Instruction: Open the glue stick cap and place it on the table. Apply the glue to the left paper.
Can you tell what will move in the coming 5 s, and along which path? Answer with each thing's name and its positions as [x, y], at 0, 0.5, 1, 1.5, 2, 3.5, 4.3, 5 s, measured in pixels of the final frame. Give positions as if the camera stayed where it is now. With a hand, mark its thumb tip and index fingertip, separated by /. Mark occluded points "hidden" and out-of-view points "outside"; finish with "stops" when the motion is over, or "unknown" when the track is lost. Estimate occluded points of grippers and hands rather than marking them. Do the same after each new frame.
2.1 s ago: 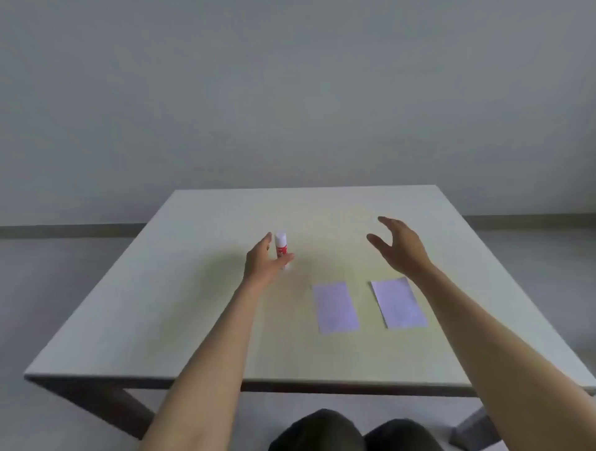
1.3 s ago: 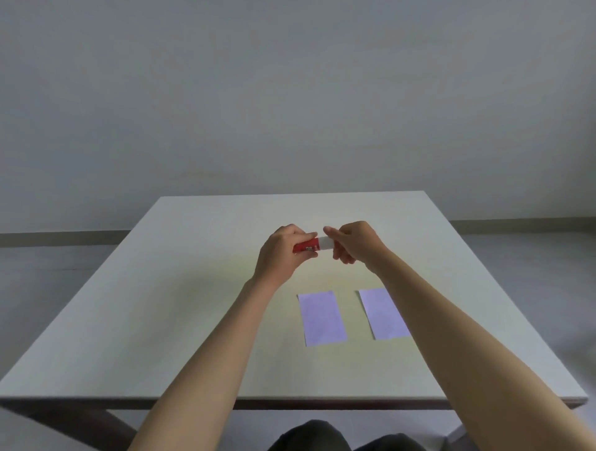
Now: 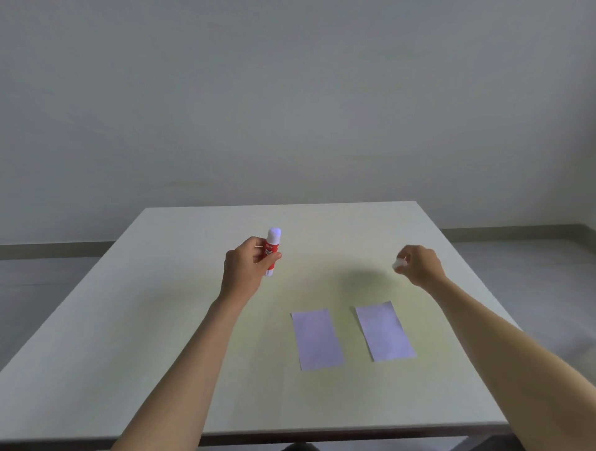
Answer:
red and white glue stick: [272, 251] [277, 248] [312, 257] [309, 260] [314, 261] [339, 286] [304, 301] [321, 293]
left hand: [276, 253]/[271, 254] [282, 249]/[274, 252] [306, 245]/[310, 250] [306, 241]/[314, 243] [303, 236]/[314, 238] [307, 346]/[295, 302] [300, 353]/[299, 308] [300, 360]/[293, 305]
right hand: [400, 266]/[399, 263] [394, 276]/[392, 246] [309, 261]/[314, 252] [306, 267]/[301, 268] [316, 250]/[304, 275] [334, 288]/[339, 291] [303, 301]/[309, 303] [322, 293]/[319, 302]

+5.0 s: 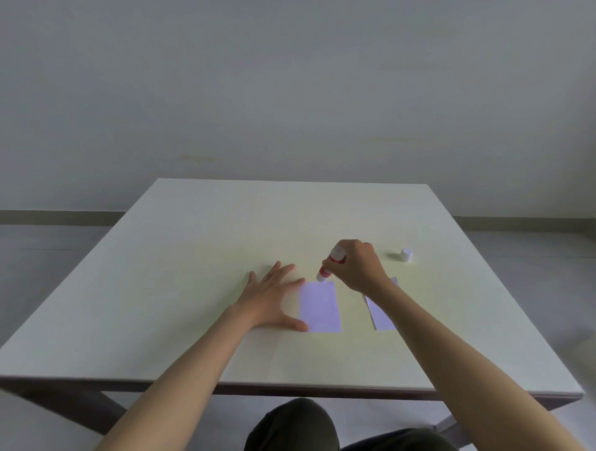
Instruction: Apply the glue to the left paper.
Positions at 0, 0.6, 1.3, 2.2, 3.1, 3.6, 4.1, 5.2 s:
red and white glue stick: [330, 265] [309, 289] [342, 298] [350, 286] [335, 279] [338, 302] [360, 291] [320, 260]
left hand: [306, 327]/[301, 277] [306, 326]/[303, 279] [307, 328]/[301, 277] [308, 326]/[303, 274] [309, 327]/[324, 282] [310, 326]/[321, 281] [310, 327]/[320, 281] [325, 260]/[329, 262]
right hand: [331, 265]/[328, 274] [307, 286]/[311, 290] [337, 299]/[344, 306] [346, 286]/[351, 288] [335, 278]/[338, 279] [336, 294]/[340, 297] [356, 287]/[361, 291] [337, 274]/[334, 282]

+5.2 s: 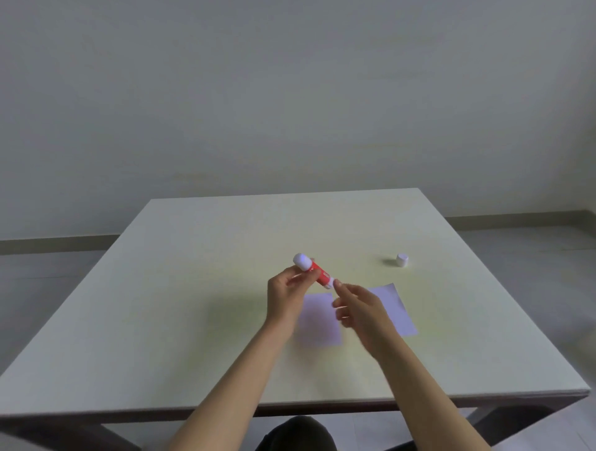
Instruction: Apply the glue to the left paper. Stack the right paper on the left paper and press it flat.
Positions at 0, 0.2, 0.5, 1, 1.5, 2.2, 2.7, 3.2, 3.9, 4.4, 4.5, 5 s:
red and white glue stick: [315, 271] [274, 250] [259, 252] [253, 258] stops
light purple paper sheet: [394, 311] [394, 311] [394, 311] [386, 307] [358, 272] [313, 287] [313, 309] [316, 314] stops
left hand: [320, 270]/[324, 272] [276, 246]/[278, 253] [260, 248]/[261, 261] [255, 260]/[259, 263] [255, 252]/[236, 233] [292, 282]/[295, 286] [291, 308]/[292, 315] [292, 314]/[293, 321] [291, 317]/[290, 324] [295, 315]/[299, 304] [297, 315]/[303, 300] [309, 339]/[304, 298]
right hand: [333, 283]/[331, 291] [385, 282]/[392, 274] [392, 295]/[399, 287] [405, 291]/[403, 296] [383, 259]/[381, 261] [337, 283]/[337, 289] [337, 309]/[338, 314] [342, 313]/[343, 315] [342, 315]/[344, 316] stops

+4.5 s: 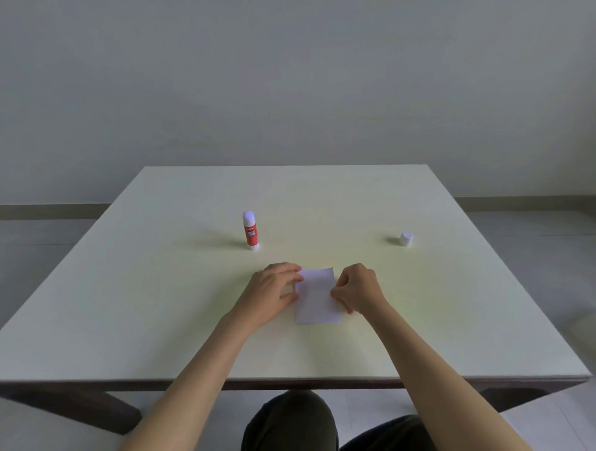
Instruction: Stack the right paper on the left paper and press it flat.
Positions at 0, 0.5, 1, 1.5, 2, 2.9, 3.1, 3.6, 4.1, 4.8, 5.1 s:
left hand: [295, 291]/[302, 276] [307, 317]/[303, 275] stops
right hand: [345, 294]/[345, 296] [346, 292]/[344, 299] [345, 347]/[336, 344] [345, 304]/[337, 311] [333, 330]/[318, 319] [324, 334]/[309, 338] [321, 328]/[308, 323] [344, 345]/[320, 337] [340, 296]/[324, 274] [352, 328]/[333, 306] [345, 297]/[325, 276]

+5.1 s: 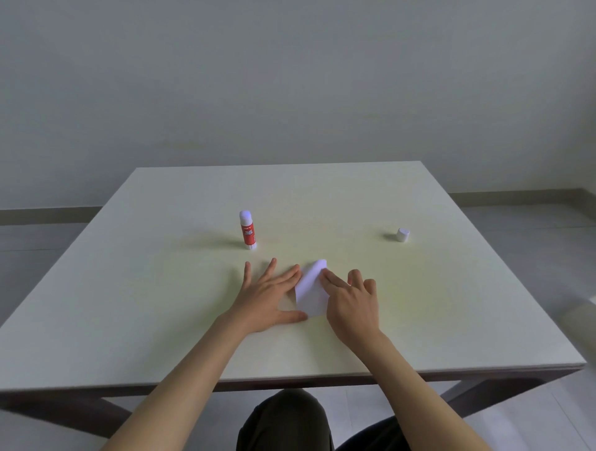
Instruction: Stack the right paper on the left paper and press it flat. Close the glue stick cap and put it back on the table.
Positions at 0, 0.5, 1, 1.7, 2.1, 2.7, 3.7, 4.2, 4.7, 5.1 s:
red and white glue stick: [248, 231] [248, 231] [248, 231] [248, 231] [248, 231] [248, 231] [273, 214] [305, 225] [312, 230] [312, 231]
white glue stick cap: [402, 234] [402, 234] [402, 234] [402, 234] [402, 234] hidden [356, 228] [341, 223] [337, 231] [337, 232]
left hand: [308, 312]/[301, 264] [307, 314]/[299, 262] [310, 302]/[299, 262] [310, 303]/[298, 262] [310, 305]/[298, 264] [305, 290]/[301, 263] [277, 220]/[276, 210] [304, 233]/[304, 205] [313, 237]/[315, 214] [315, 236]/[316, 214]
right hand: [343, 294]/[323, 273] [352, 307]/[336, 302] [341, 317]/[321, 305] [342, 313]/[324, 308] [355, 307]/[335, 285] [402, 247]/[401, 227] [353, 231]/[361, 224] [341, 231]/[346, 217] [339, 223]/[344, 231] [337, 217]/[352, 239]

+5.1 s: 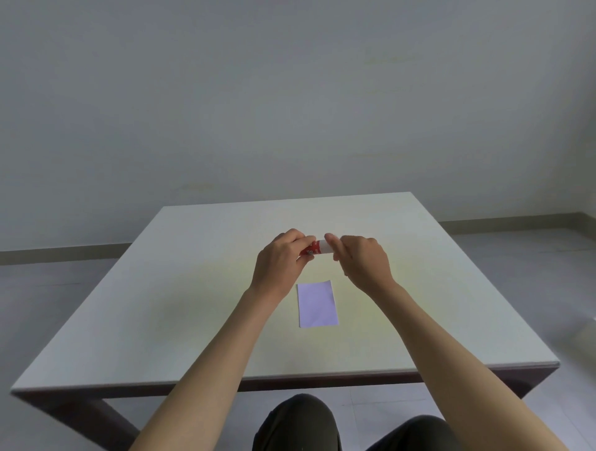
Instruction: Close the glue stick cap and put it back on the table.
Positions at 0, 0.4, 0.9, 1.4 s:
red and white glue stick: [308, 248] [305, 249] [265, 230] [274, 254]
white glue stick cap: [326, 246] [321, 245] [261, 215] [273, 242]
left hand: [310, 252]/[311, 234] [305, 253]/[307, 233] [267, 233]/[259, 232] [274, 259]/[268, 257]
right hand: [326, 235]/[341, 254] [316, 237]/[326, 239] [345, 251]/[355, 241] [354, 261]/[368, 241]

